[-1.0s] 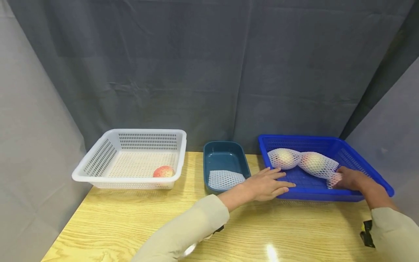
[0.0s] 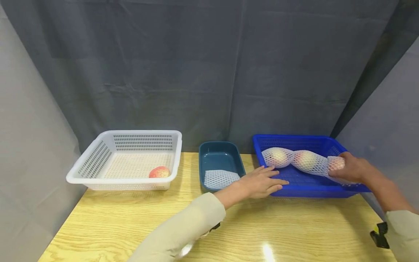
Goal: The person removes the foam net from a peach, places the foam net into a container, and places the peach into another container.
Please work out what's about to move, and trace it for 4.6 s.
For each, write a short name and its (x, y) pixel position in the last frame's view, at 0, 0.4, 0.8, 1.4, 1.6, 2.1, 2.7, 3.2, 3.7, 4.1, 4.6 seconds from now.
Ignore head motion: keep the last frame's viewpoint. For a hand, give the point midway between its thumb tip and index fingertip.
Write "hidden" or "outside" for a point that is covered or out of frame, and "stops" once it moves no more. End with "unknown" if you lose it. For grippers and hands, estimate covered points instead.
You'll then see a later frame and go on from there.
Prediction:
red and yellow peach: (338, 165) (329, 158) (322, 156) (310, 153) (305, 153) (288, 155) (271, 161) (259, 172) (249, 187) (242, 199) (238, 208)
white foam net: (336, 166) (327, 159) (319, 157) (308, 154) (302, 153) (285, 155) (267, 161) (256, 172) (246, 187) (239, 200) (236, 209)
right hand: (339, 164) (329, 158) (321, 155) (309, 153) (304, 153) (287, 154) (270, 160) (259, 171) (250, 186) (243, 197) (240, 206)

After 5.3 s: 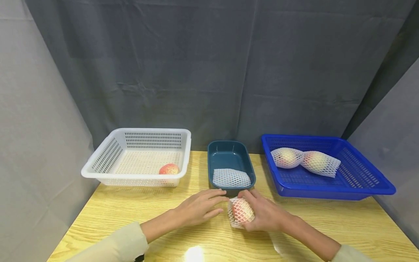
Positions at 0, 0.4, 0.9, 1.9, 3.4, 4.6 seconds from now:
red and yellow peach: (243, 211) (242, 211) (241, 213) (244, 214) (243, 217) (242, 199)
white foam net: (240, 212) (240, 212) (240, 214) (243, 215) (242, 217) (240, 199)
left hand: (231, 203) (232, 203) (232, 204) (229, 204) (222, 204) (228, 193)
right hand: (245, 210) (243, 209) (243, 211) (251, 208) (246, 212) (246, 196)

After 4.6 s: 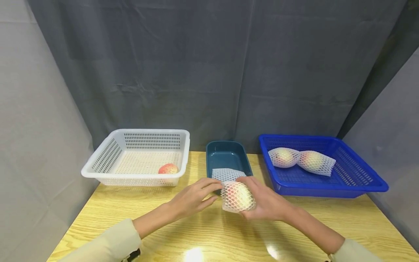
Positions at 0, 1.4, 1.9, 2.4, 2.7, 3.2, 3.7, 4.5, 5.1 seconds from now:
red and yellow peach: (240, 197) (229, 188) (220, 183) (206, 179) (202, 176) (196, 172) (191, 170) (183, 166) (174, 160)
white foam net: (238, 197) (234, 189) (239, 179) (235, 168) (232, 164) (226, 159) (226, 160) (222, 165) (221, 163)
left hand: (226, 191) (233, 190) (226, 183) (212, 180) (209, 178) (203, 174) (199, 172) (190, 168) (181, 162)
right hand: (244, 194) (236, 185) (245, 176) (243, 165) (242, 161) (238, 157) (238, 160) (231, 168) (229, 163)

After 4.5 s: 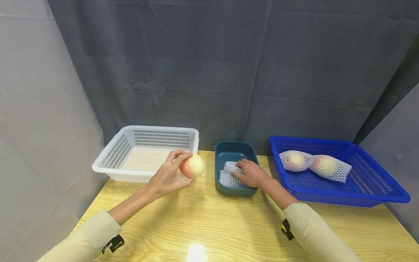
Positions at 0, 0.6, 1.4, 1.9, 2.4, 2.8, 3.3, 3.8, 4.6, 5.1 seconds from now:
red and yellow peach: (192, 166) (182, 160) (171, 155) (166, 154) (161, 153) (160, 154) (159, 156) (158, 157) (155, 166) (156, 167)
left hand: (199, 167) (190, 161) (181, 156) (177, 154) (172, 152) (171, 151) (170, 154) (169, 154) (166, 163) (168, 164)
right hand: (239, 169) (238, 164) (236, 157) (227, 157) (210, 162) (199, 166) (191, 171) (189, 172) stops

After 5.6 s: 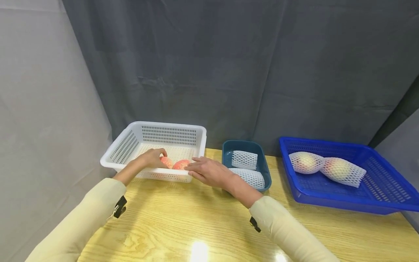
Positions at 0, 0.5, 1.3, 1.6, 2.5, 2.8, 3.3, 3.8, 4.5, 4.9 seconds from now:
left hand: (175, 162) (175, 162) (180, 147) (194, 141) (227, 135) unknown
right hand: (194, 171) (194, 171) (199, 164) (211, 151) (247, 139) (255, 138) unknown

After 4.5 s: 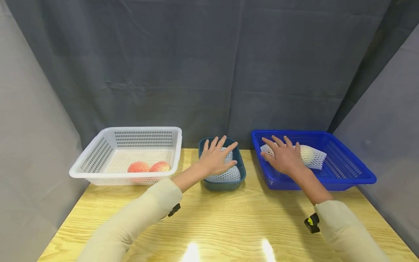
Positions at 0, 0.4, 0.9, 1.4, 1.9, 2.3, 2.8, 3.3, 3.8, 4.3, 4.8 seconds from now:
peach in white foam net: (268, 151) (268, 151) (268, 151) (274, 151) (272, 151) (271, 151) (270, 152) (269, 153) (270, 154) (268, 148) (269, 141)
left hand: (243, 151) (260, 159) (280, 170) (284, 177) stops
right hand: (267, 146) (275, 150) (280, 154) (282, 152) (280, 148) (278, 149) (277, 151) (277, 153) (277, 155) (276, 149) (276, 142)

